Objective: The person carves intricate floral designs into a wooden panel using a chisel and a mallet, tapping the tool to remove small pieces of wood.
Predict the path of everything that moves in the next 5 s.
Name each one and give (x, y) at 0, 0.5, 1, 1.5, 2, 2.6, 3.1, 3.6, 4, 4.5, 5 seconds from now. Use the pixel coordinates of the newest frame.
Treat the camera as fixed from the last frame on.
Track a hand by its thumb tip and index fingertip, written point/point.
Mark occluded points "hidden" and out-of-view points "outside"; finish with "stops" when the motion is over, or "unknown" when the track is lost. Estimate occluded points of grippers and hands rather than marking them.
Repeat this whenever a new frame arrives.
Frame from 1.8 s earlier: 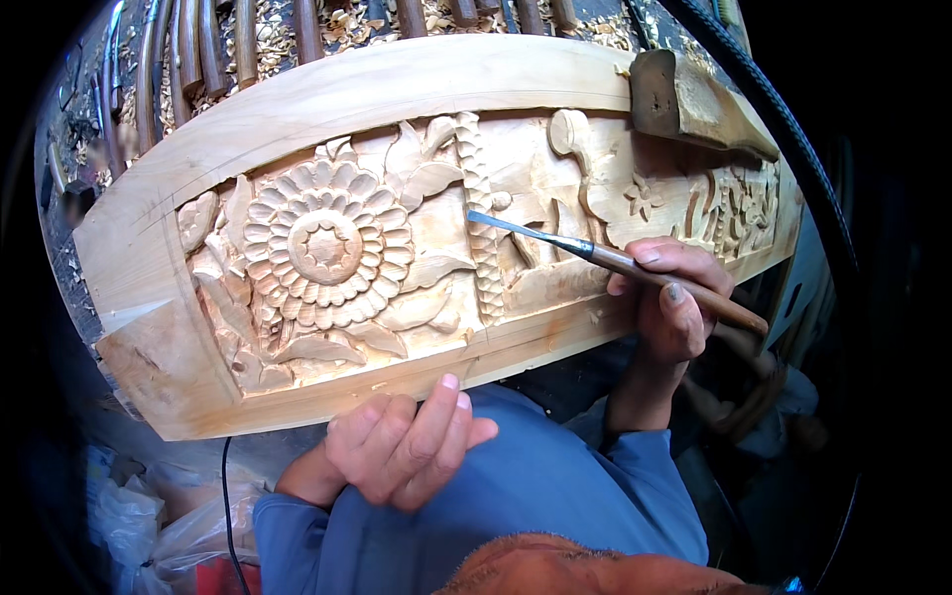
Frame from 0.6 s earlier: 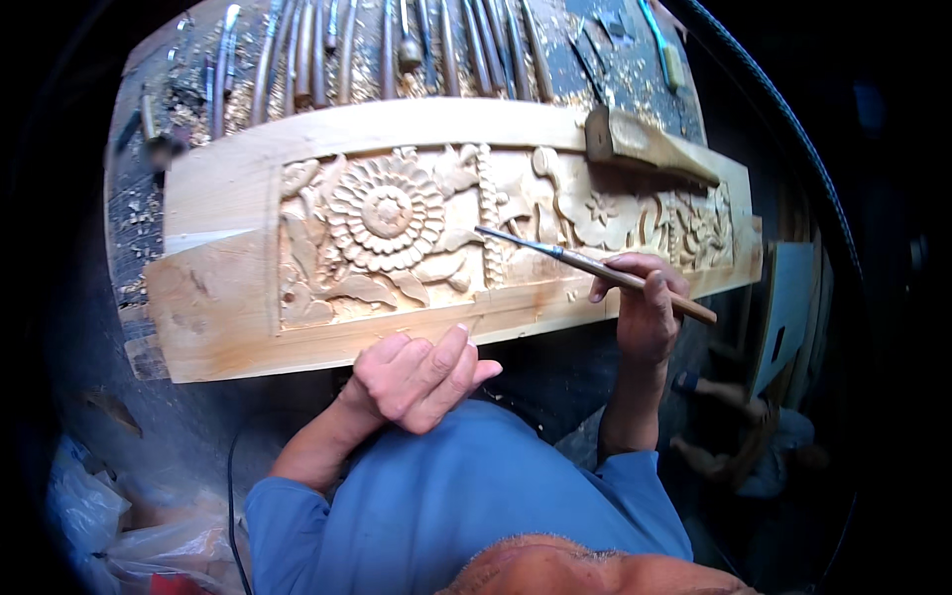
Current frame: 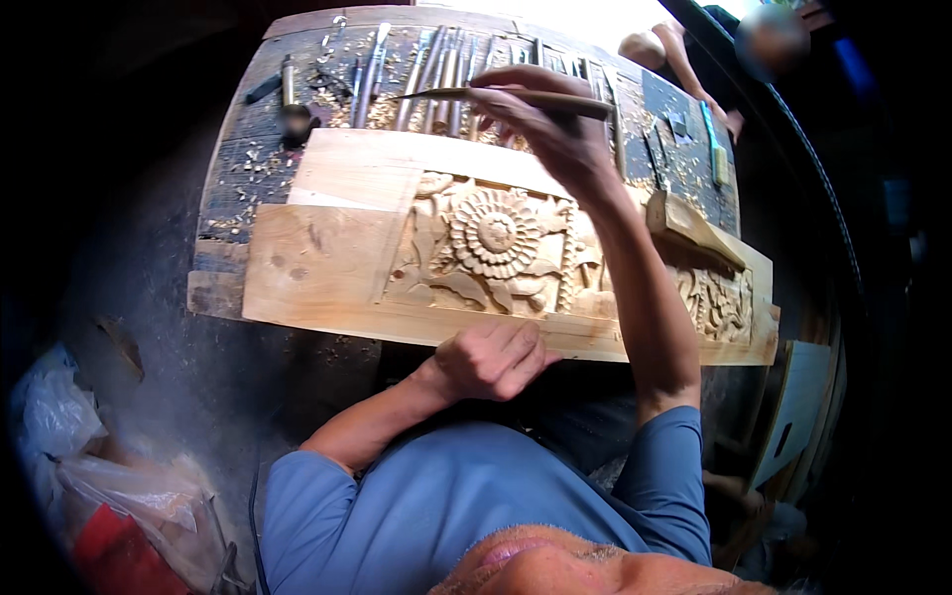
narrow chisel with wooden handle: (509, 97) (609, 185) (668, 256) (631, 274) (632, 274) (627, 272) (622, 270) (614, 267) stops
left hand: (538, 349)/(528, 341) (543, 350)/(530, 346) (574, 390)/(598, 361) (611, 358)/(627, 292) (605, 331)/(622, 294) (604, 326)/(618, 292) (613, 358)/(614, 292) (612, 348)/(611, 285) (614, 335)/(627, 298) (626, 338)/(627, 284) (626, 354)/(629, 286)
right hand: (478, 94)/(471, 81) (331, 102)/(337, 89) (755, 227)/(725, 250) (731, 239)/(680, 251) (735, 242)/(683, 253) (733, 235)/(676, 250) (720, 218)/(667, 241) (700, 204)/(658, 237) (701, 182)/(665, 221) (706, 188)/(665, 229) (709, 195)/(662, 233)

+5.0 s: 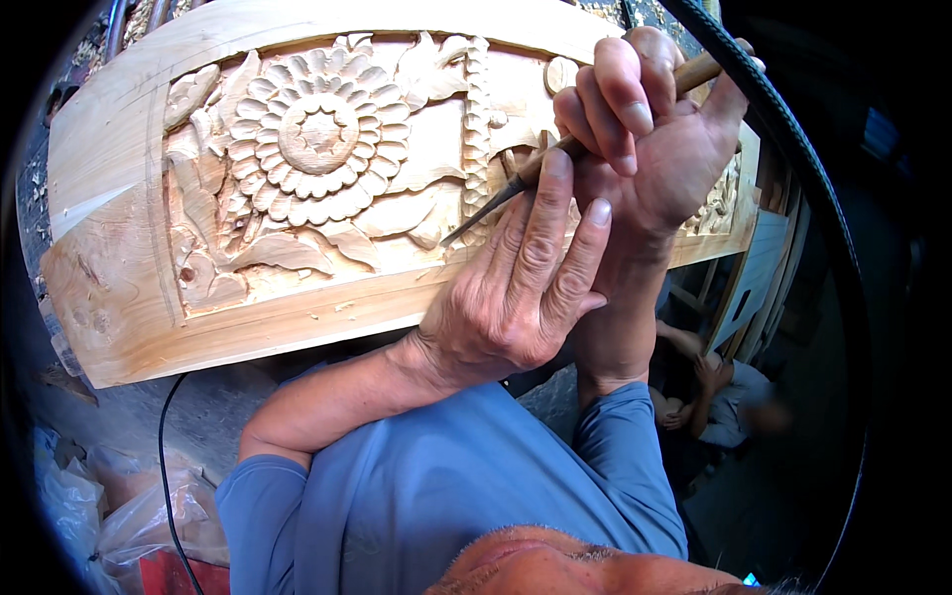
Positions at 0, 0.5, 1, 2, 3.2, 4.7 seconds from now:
narrow chisel with wooden handle: (574, 147) (576, 148) (583, 152) (551, 139) (631, 159) (581, 297)
left hand: (584, 289)/(597, 198) (592, 272)/(600, 199) (589, 279)/(599, 207) (583, 287)/(589, 189) (484, 325)/(465, 295) (501, 321)/(514, 273)
right hand: (754, 70)/(668, 113) (761, 71)/(675, 115) (769, 87)/(680, 123) (732, 43)/(645, 83) (791, 96)/(733, 135) (852, 470)/(693, 406)

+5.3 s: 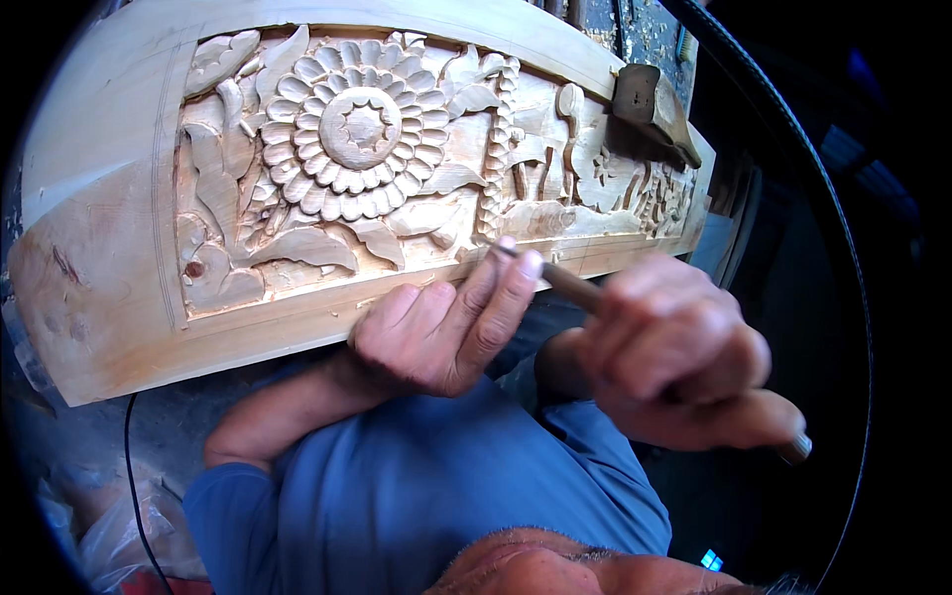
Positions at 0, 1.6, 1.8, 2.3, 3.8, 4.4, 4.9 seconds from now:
narrow chisel with wooden handle: (607, 305) (532, 116) (535, 120) (487, 91) (628, 220) (608, 247) (577, 263)
left hand: (500, 299)/(516, 261) (469, 147)/(472, 83) (467, 128)/(476, 79) (458, 9)/outside outside (548, 359)/(565, 347) (576, 306)/(625, 243)
right hand: (787, 444)/(680, 398) (633, 2)/(571, 43) (643, 8)/(583, 50) outside/(537, 29) (752, 213)/(697, 229) (710, 274)/(638, 240) (648, 266)/(597, 242)

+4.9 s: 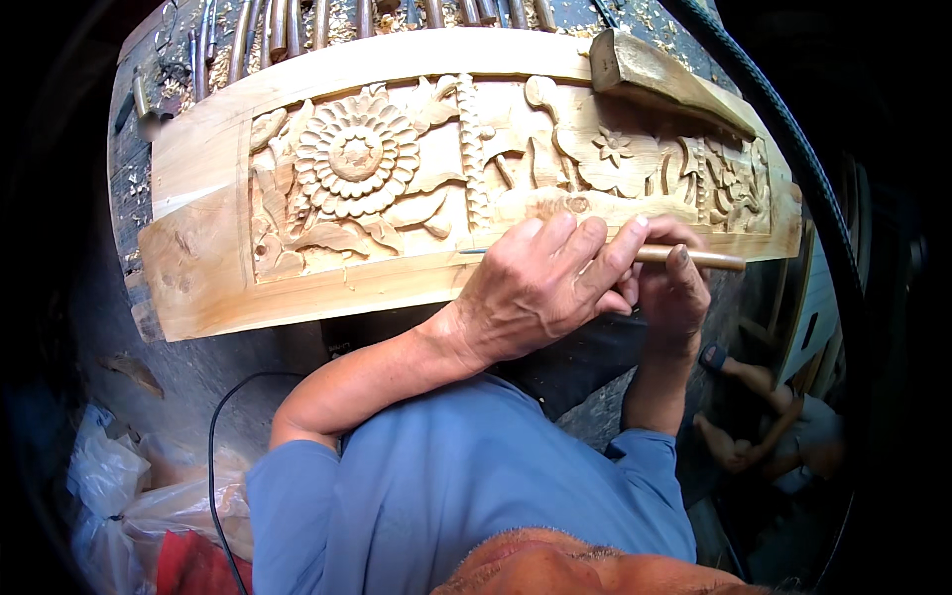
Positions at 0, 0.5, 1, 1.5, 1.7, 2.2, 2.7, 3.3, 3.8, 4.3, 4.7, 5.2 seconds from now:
narrow chisel with wooden handle: (602, 253) (598, 208) (597, 196) (597, 192) (594, 187) (589, 185) (596, 192) (594, 184) (581, 175) (580, 172) (589, 179) (590, 181)
left hand: (613, 305)/(640, 217) (625, 282)/(629, 150) (621, 262)/(617, 132) (614, 242)/(607, 128) (606, 219)/(601, 125) (602, 218)/(594, 122) (609, 219)/(611, 133) (609, 210)/(607, 124) (599, 200)/(592, 113) (597, 200)/(586, 112) (607, 220)/(601, 119) (602, 206)/(593, 114)
right hand: (688, 247)/(632, 233) (656, 171)/(629, 184) (640, 163)/(623, 165) (630, 168)/(613, 166) (626, 163)/(609, 161) (622, 160)/(603, 160) (628, 168)/(614, 169) (627, 153)/(613, 153) (614, 139)/(598, 145) (613, 136)/(601, 141) (621, 143)/(605, 149) (617, 153)/(606, 150)

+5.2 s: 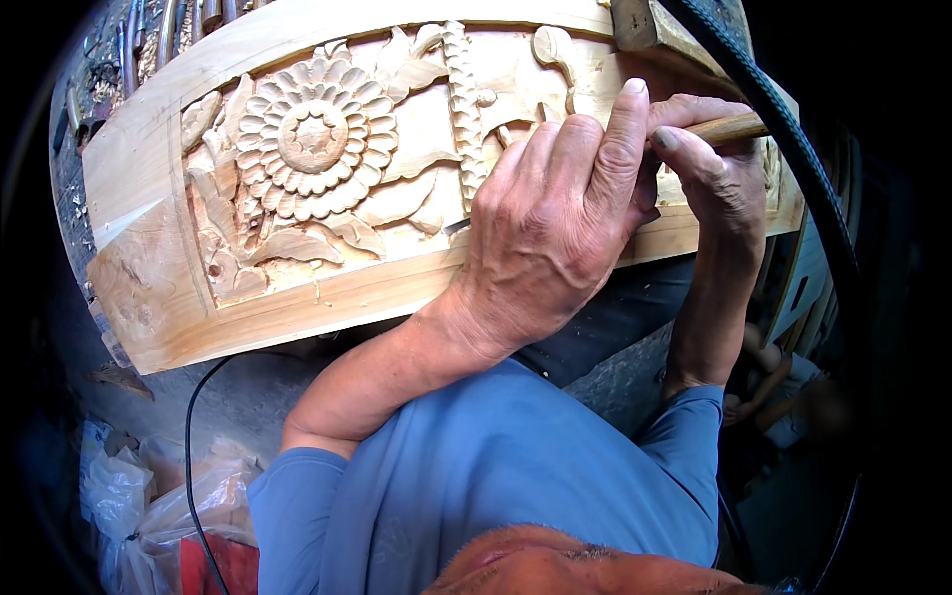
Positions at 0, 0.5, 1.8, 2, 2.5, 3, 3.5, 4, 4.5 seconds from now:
narrow chisel with wooden handle: (616, 164) (611, 164) (622, 195) (619, 185) (594, 188) (615, 194) (606, 193) (606, 183) (609, 171)
left hand: (626, 191)/(631, 85) (625, 205)/(626, 91) (632, 220)/(657, 124) (629, 214)/(649, 114) (625, 233)/(624, 114) (635, 228)/(651, 127) (627, 231)/(640, 123) (627, 221)/(652, 115) (626, 205)/(641, 101)
right hand: (652, 134)/(633, 124) (647, 136)/(629, 123) (671, 182)/(644, 171) (666, 174)/(641, 160) (637, 170)/(616, 161) (664, 176)/(645, 179) (649, 179)/(627, 174) (660, 169)/(635, 157) (650, 158)/(628, 155)

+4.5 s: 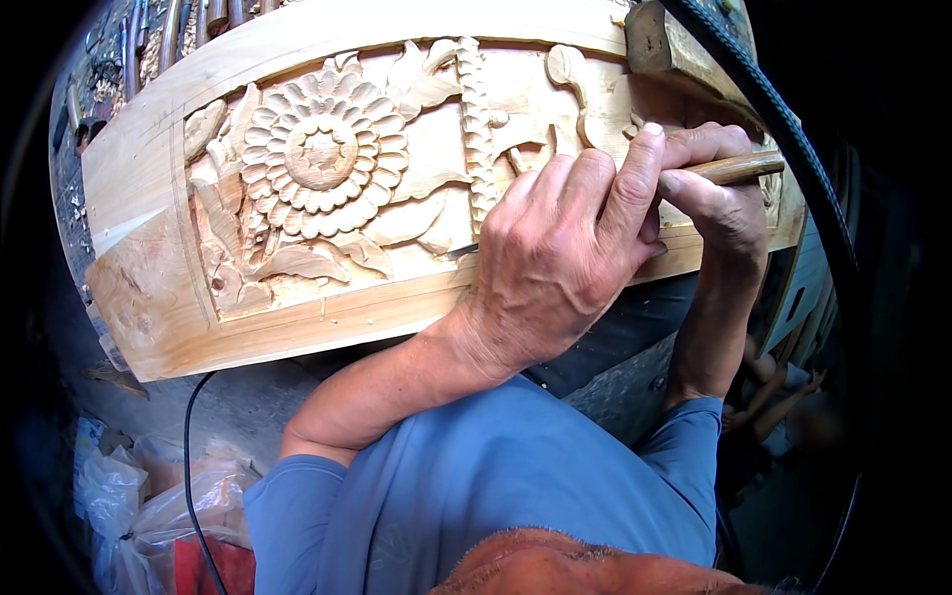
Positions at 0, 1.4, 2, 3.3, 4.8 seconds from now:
narrow chisel with wooden handle: (617, 196) (624, 318) (593, 326) (606, 303) (596, 302)
left hand: (632, 229)/(654, 129) (492, 337)/(506, 317) (522, 310)/(567, 279) (528, 294)/(554, 254) (520, 297)/(551, 258)
right hand: (659, 185)/(637, 180) (733, 345)/(710, 315) (661, 381)/(648, 334) (694, 356)/(669, 313) (679, 348)/(657, 311)

